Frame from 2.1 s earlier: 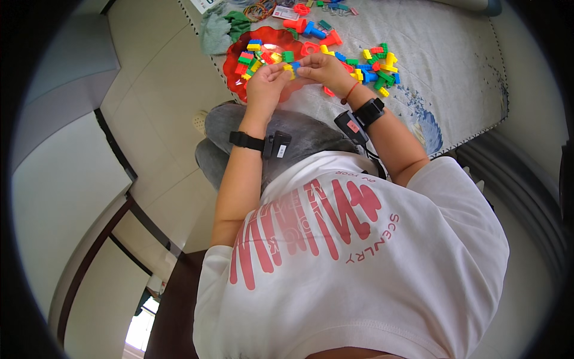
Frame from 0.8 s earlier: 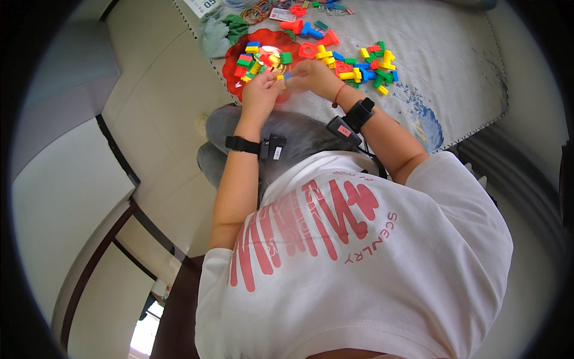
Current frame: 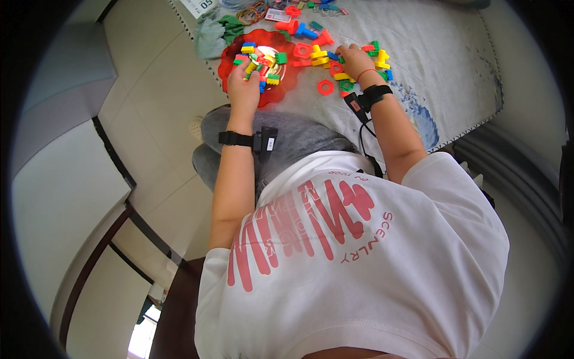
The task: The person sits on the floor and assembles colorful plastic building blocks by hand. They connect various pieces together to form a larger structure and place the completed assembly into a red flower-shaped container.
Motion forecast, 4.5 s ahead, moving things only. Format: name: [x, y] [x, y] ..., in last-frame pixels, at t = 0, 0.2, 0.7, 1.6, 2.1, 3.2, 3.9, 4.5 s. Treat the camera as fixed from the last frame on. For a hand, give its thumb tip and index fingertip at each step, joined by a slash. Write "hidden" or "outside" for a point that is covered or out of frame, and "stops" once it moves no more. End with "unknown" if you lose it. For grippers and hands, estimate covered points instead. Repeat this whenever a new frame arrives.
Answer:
blue brick: [333, 56] [332, 48] [334, 48] [273, 65] [274, 65] [269, 72] hidden hidden
green brick: hidden hidden hidden [299, 56] [287, 56] [274, 69] hidden hidden
yellow toy bolt: hidden hidden hidden hidden hidden [344, 75] [348, 78] [350, 35]
left hand: [255, 70]/[249, 62] [266, 77]/[265, 70] [274, 77]/[275, 71] [277, 68]/[275, 61] [278, 69]/[273, 64] [272, 76]/[271, 72] [269, 73]/[265, 65] [287, 79]/[285, 72]
right hand: [343, 63]/[337, 51] [340, 60]/[337, 49] [333, 50]/[340, 46] [291, 61]/[289, 56] [292, 50]/[286, 55] [276, 74]/[277, 76] [347, 82]/[344, 70] [357, 61]/[357, 56]

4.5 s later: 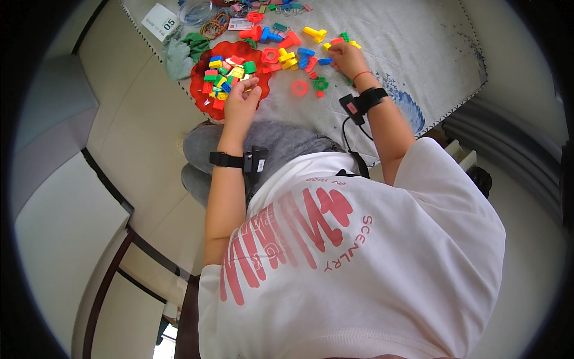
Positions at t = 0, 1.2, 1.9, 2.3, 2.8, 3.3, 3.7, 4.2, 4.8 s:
small green brick: hidden hidden [257, 73] [250, 71] [253, 72] [255, 74] [254, 78] [244, 81] hidden
small red brick: hidden hidden [268, 75] [268, 71] [263, 73] [263, 72] [263, 76] [250, 80] hidden
red brick: hidden [337, 39] [337, 39] [337, 39] [337, 39] [337, 39] [337, 39] [337, 39] [306, 51]
left hand: [259, 88]/[257, 80] [283, 89]/[278, 77] [255, 74]/[255, 71] [253, 75]/[247, 68] [252, 78]/[247, 69] [255, 79]/[251, 69] [256, 83]/[253, 76] [247, 84]/[241, 77] [245, 79]/[240, 71]
right hand: [329, 55]/[330, 50] [326, 58]/[328, 45] [263, 85]/[258, 67] [266, 74]/[263, 59] [265, 80]/[254, 62] [265, 78]/[262, 66] [264, 79]/[263, 75] [253, 79]/[253, 80] [333, 53]/[329, 44]

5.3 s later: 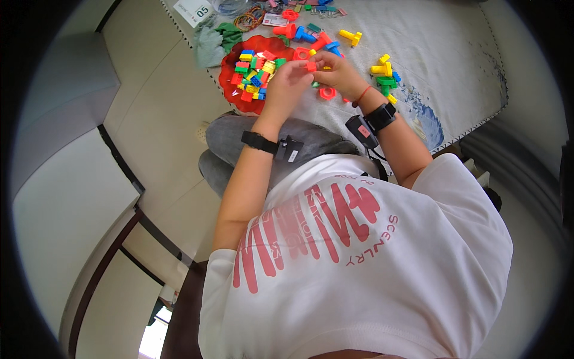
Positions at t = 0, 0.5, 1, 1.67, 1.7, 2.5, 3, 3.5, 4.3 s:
red brick: [310, 66] [296, 70] [288, 69] [286, 75] [285, 75] hidden hidden hidden hidden
green brick: hidden [333, 58] [298, 72] [293, 76] [293, 77] hidden hidden hidden hidden
green square brick: hidden hidden hidden hidden hidden hidden [297, 76] [286, 66] [293, 68]
yellow brick: [384, 59] [384, 59] [384, 59] [384, 59] [384, 59] [384, 59] [357, 57] [334, 56] [303, 72]
left hand: [308, 74]/[304, 64] [296, 71]/[293, 65] [290, 72]/[288, 64] [286, 77]/[286, 73] [285, 78]/[285, 73] [286, 78]/[282, 70] [309, 74]/[301, 71] [294, 70]/[291, 65] [293, 72]/[288, 62]
right hand: [311, 74]/[312, 66] [329, 61]/[328, 50] [302, 72]/[298, 63] [295, 77]/[297, 69] [294, 78]/[296, 71] [327, 68]/[335, 64] [363, 55]/[371, 44] [330, 60]/[328, 49] [303, 69]/[298, 65]

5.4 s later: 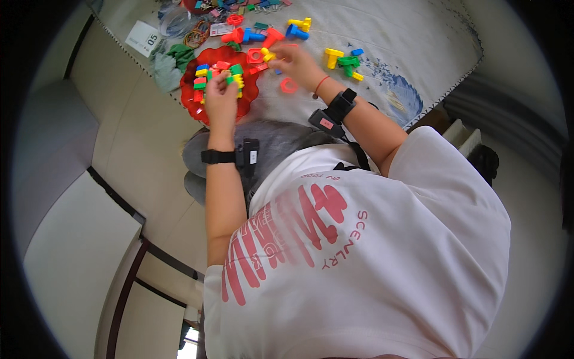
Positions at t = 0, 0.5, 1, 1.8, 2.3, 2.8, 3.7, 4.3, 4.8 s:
blue square brick: [357, 52] [344, 53] [318, 52] [254, 62] [244, 79] [248, 80] hidden hidden hidden
green square brick: hidden hidden hidden [255, 76] [239, 76] [244, 81] [222, 84] hidden hidden
yellow rectangular brick: [358, 76] [358, 76] [358, 76] [358, 76] [358, 76] [358, 76] [308, 77] [259, 83] [238, 91]
thick yellow toy bolt: [333, 57] [330, 57] [293, 48] stops
green toy bolt: [348, 64] [341, 63] [288, 68] stops
left hand: [235, 82]/[227, 74] [236, 83]/[225, 74] [239, 85]/[230, 77] [256, 82]/[248, 74] [239, 82]/[239, 75] [244, 86]/[246, 82] [224, 90]/[215, 83] [254, 87]/[253, 79] [244, 89]/[246, 85]
right hand: [273, 65]/[275, 55] [332, 72]/[346, 45] [313, 61]/[314, 45] [259, 65]/[259, 59] [250, 79]/[250, 73] [253, 81]/[254, 76] [305, 59]/[306, 54] [267, 86]/[267, 85] [279, 66]/[271, 61]

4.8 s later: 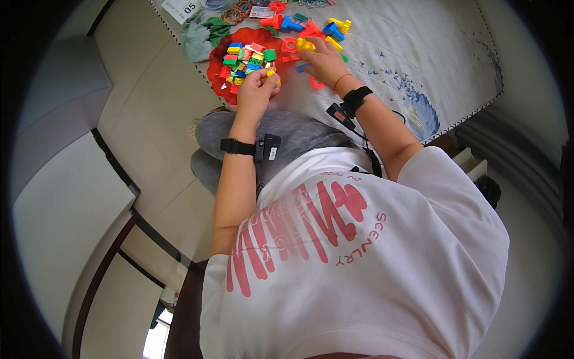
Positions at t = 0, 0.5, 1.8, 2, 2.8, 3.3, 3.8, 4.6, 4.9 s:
yellow rectangular brick: [271, 73] [277, 72] [260, 77] [257, 76] [249, 73] [254, 73] [254, 74] [250, 82] [244, 87]
long red brick: [290, 58] [290, 58] [293, 54] [268, 67] [265, 62] [269, 61] [272, 66] [267, 73] [258, 76]
long blue brick: [303, 67] [303, 67] [308, 74] [291, 87] [282, 63] [277, 55] [280, 60] [273, 66] [265, 71]
thick yellow toy bolt: [334, 43] [367, 48] [361, 50] stops
yellow toy bolt with nut: [305, 45] [330, 48] [335, 51] stops
left hand: [274, 74]/[275, 71] [280, 74]/[279, 69] [275, 71]/[276, 68] [276, 67]/[273, 61] [267, 62]/[266, 58] [270, 63]/[269, 56] [273, 67]/[270, 62] [269, 72]/[267, 69] [262, 78]/[262, 75]
right hand: [311, 60]/[304, 54] [335, 60]/[332, 55] [295, 61]/[296, 59] [278, 74]/[278, 69] [279, 66]/[275, 58] [278, 62]/[276, 50] [281, 67]/[281, 61] [273, 73]/[277, 72] [265, 78]/[271, 74]

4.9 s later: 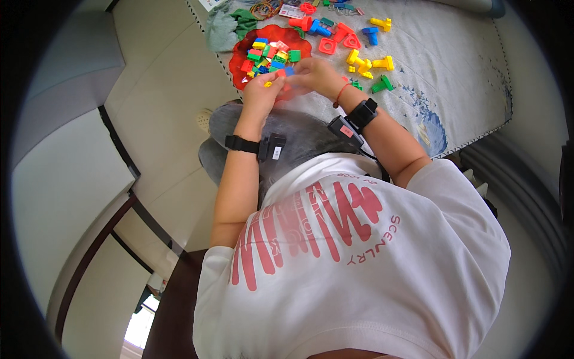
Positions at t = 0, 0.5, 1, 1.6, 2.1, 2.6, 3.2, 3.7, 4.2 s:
yellow rectangular brick: [268, 84] [264, 84] hidden hidden [300, 88] [291, 85] [277, 79] [276, 79] [253, 77]
long red brick: [282, 75] [278, 78] [278, 51] stops
long blue brick: [289, 71] [285, 74] [283, 62] [280, 48] stops
tiny red brick: hidden hidden hidden hidden hidden [304, 67] [300, 73] [299, 74] [265, 61]
tiny red brick: hidden hidden [352, 97] hidden hidden hidden [307, 68] [303, 70] hidden
left hand: [285, 77]/[284, 74] [280, 77]/[279, 75] [277, 65]/[277, 57] [296, 79]/[299, 73] [308, 87]/[313, 81] [300, 62]/[303, 61] [295, 67]/[294, 69] [294, 69]/[293, 70] [265, 64]/[263, 62]
right hand: [288, 77]/[293, 75] [282, 84]/[288, 76] [359, 92]/[361, 84] [354, 83]/[355, 70] [334, 80]/[337, 72] [306, 73]/[310, 65] [308, 69]/[301, 66] [301, 75]/[300, 72] [339, 76]/[340, 72]

